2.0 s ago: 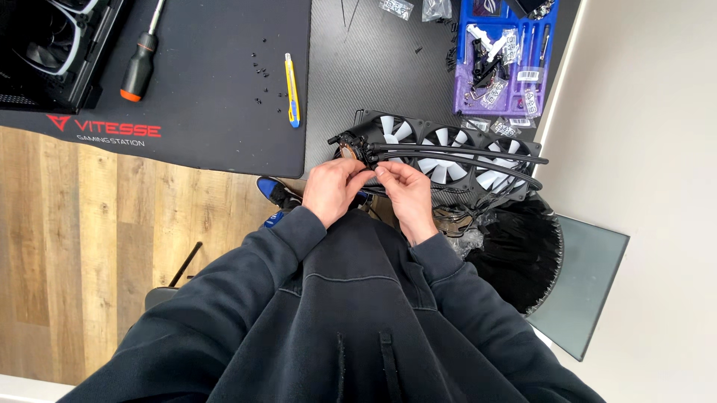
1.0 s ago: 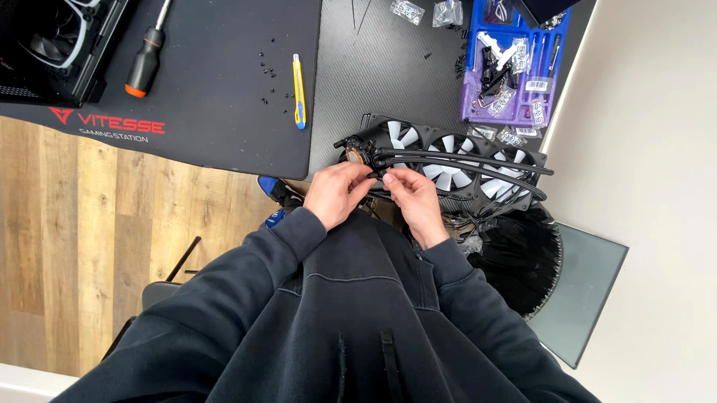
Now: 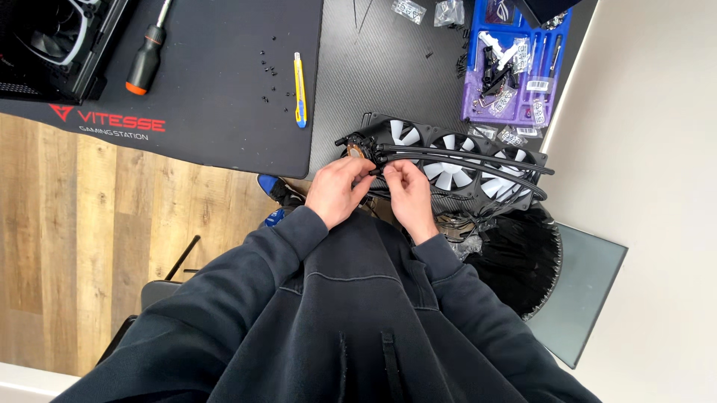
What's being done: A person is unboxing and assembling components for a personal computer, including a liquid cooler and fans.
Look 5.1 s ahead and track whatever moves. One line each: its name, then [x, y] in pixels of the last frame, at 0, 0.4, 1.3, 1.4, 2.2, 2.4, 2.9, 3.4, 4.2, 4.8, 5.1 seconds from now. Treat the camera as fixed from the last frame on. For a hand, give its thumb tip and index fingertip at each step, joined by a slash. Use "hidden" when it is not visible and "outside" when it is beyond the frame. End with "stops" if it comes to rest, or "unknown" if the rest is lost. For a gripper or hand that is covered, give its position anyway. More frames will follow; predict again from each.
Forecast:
yellow utility knife: [300, 90] [300, 90] [300, 90] [300, 90] [300, 90] [300, 90] [300, 90] [300, 90] [300, 90] [285, 152] outside
small black thumb nut: [378, 171] [377, 171] [364, 179] [350, 178] [372, 90] [377, 72] [377, 72] [377, 72] [377, 72] hidden hidden
left hand: [369, 179]/[373, 169] [369, 180]/[373, 169] [360, 184]/[361, 174] [348, 180]/[347, 172] [367, 68]/[380, 57] [316, 85]/[323, 73] unknown
right hand: [389, 165]/[384, 176] [391, 165]/[384, 180] [401, 167]/[381, 184] [406, 171]/[385, 188] [460, 256]/[433, 261] [437, 246]/[411, 253] [315, 206]/[299, 226] [147, 222]/[147, 244] [179, 75]/[196, 63] [258, 170]/[262, 170] outside

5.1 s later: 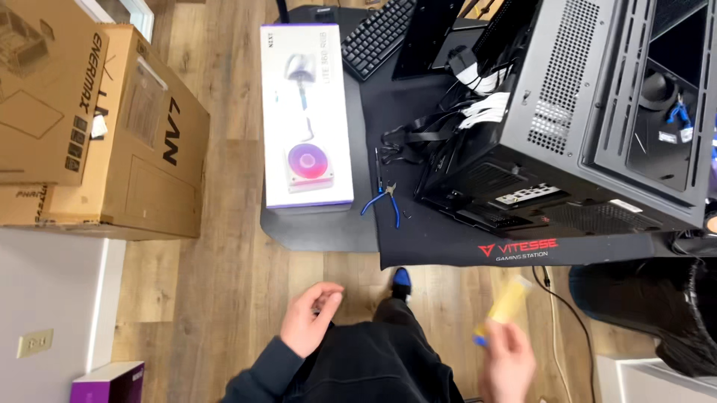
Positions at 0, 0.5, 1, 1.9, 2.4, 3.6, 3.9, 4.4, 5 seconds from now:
yellow utility knife: [503, 310] [304, 228] [290, 197] [299, 149] [325, 93] [310, 76] [319, 144] [369, 224] [427, 238]
left hand: [339, 295]/[344, 290] [307, 236]/[315, 239] [289, 199]/[302, 205] [297, 152]/[308, 165] [322, 97]/[331, 112] [311, 86]/[319, 91] [319, 161]/[325, 154] [368, 227]/[366, 229] [324, 208]/[332, 211]
right hand: [504, 316]/[507, 316] [319, 248]/[322, 232] [333, 171]/[355, 156] [303, 180]/[342, 157] [301, 179]/[341, 156] [306, 174]/[343, 156] [313, 192]/[341, 161] [375, 233]/[370, 225] [435, 251]/[438, 242]

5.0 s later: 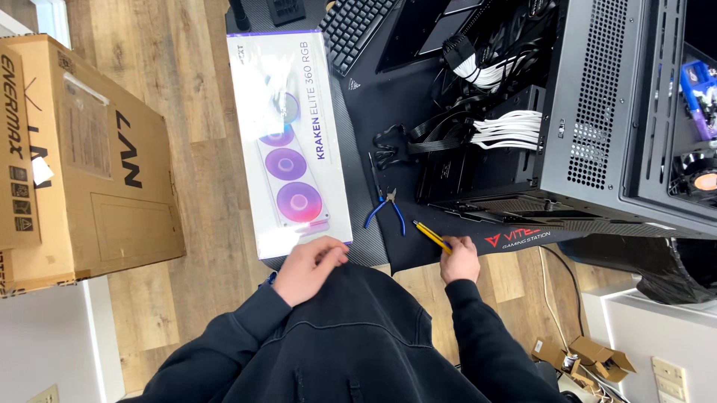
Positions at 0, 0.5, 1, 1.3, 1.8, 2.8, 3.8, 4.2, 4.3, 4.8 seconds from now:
clear plastic shrink wrap: hidden hidden hidden hidden [321, 144] [241, 134] [299, 182] [297, 184] [295, 188] [251, 211]
left hand: [338, 251]/[347, 251] [297, 238]/[298, 223] [298, 179]/[294, 155] [296, 180]/[291, 158] [300, 170]/[282, 173] [216, 125]/[202, 132] [299, 201]/[290, 223] [297, 198]/[288, 225] [297, 200]/[288, 227] [244, 191]/[246, 215]
right hand: [444, 251]/[445, 241] [386, 239]/[385, 223] [315, 173]/[298, 149] [313, 158]/[304, 148] [352, 170]/[355, 169] [298, 216]/[310, 189] [298, 237]/[317, 231] [295, 242]/[316, 234] [293, 251]/[313, 240] [255, 234]/[260, 219]

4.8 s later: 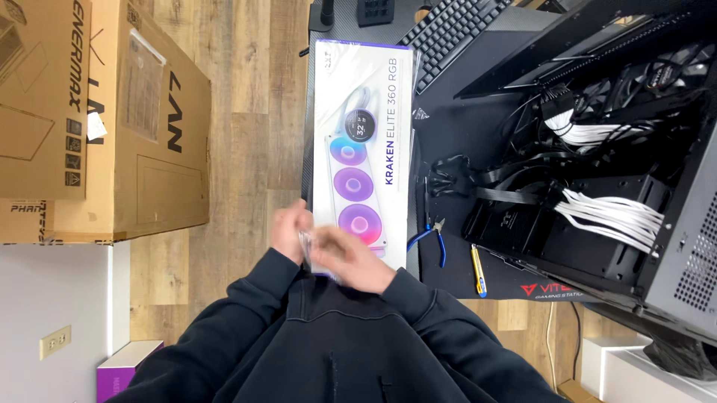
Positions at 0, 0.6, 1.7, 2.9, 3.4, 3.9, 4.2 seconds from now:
white and purple NZXT Kraken box: [361, 159] [359, 162] [358, 160] [405, 242] [391, 259] [411, 278] [411, 278]
clear plastic shrink wrap: [311, 229] [274, 193] [271, 202] [393, 257] [359, 317] [335, 277] [422, 271]
left hand: [305, 203]/[303, 228] [242, 204]/[252, 218] [259, 240]/[255, 229] [347, 297]/[303, 194] [343, 322]/[275, 289] [228, 329]/[192, 282] [429, 378]/[476, 269]
right hand: [318, 260]/[323, 244] [352, 240]/[360, 202] [381, 234]/[395, 206] [450, 326]/[482, 222] [422, 300]/[431, 318] [383, 294]/[401, 296] [385, 295]/[393, 294]

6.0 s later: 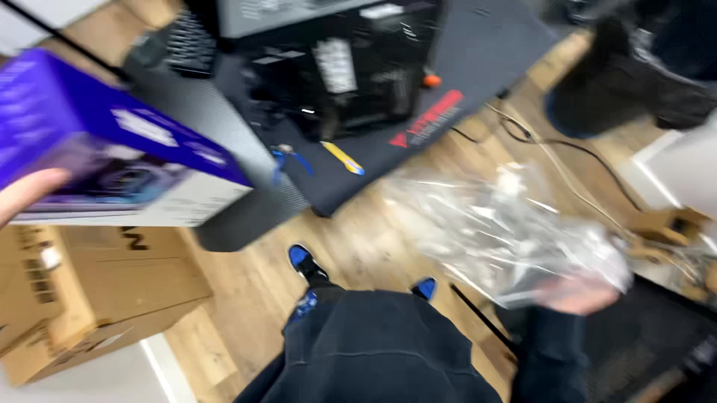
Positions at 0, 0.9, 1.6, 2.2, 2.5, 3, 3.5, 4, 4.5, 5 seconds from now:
yellow utility knife: [343, 158] [343, 158] [343, 158] [343, 158] [343, 158] [343, 158] [343, 158] [334, 159] [382, 200] [260, 197]
white and purple NZXT Kraken box: [106, 151] hidden hidden hidden hidden [158, 202] [158, 202] [158, 202] [158, 202] [220, 142]
clear plastic shrink wrap: [504, 235] outside outside outside outside [711, 18] hidden hidden hidden hidden
left hand: [61, 220]/[53, 142] [695, 186]/[708, 190] outside outside [700, 33]/[695, 32] [550, 188]/[548, 183] [420, 284]/[420, 277] [227, 307]/[230, 301] outside outside
right hand: [539, 191]/[536, 175] outside/[693, 178] outside outside outside [585, 127]/[580, 132] [428, 170]/[428, 180] [342, 182]/[339, 169] [383, 208]/[383, 200] [245, 202]/[248, 197]

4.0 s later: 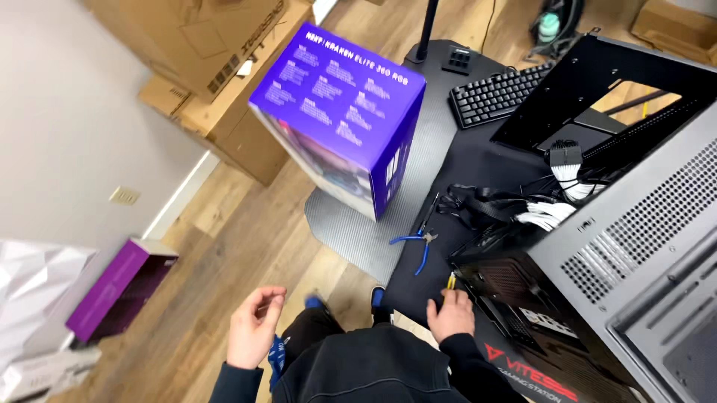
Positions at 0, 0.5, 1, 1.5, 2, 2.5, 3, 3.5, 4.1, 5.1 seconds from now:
yellow utility knife: [450, 284] [434, 352] [390, 275] [368, 249] [348, 262] [370, 236] [388, 228] [400, 228] [446, 235] [370, 70]
white and purple NZXT Kraken box: [339, 118] [339, 118] [412, 160] [315, 155] [274, 223] [311, 223] [351, 227] [354, 230] [380, 237] [363, 185]
left hand: [280, 296]/[285, 292] [239, 127]/[241, 104] [273, 87]/[295, 65] [234, 106]/[262, 81] [183, 175]/[228, 148] [205, 209]/[233, 189] [239, 215]/[253, 206] [246, 223]/[257, 217] [260, 214]/[268, 209] [213, 255]/[234, 242]
right hand: [431, 301]/[442, 290] [425, 355]/[432, 349] [376, 256]/[381, 253] [381, 224]/[367, 227] [369, 231]/[345, 236] [375, 213]/[365, 211] [386, 208]/[380, 204] [393, 205]/[396, 209] [425, 223]/[437, 226] [345, 61]/[354, 55]

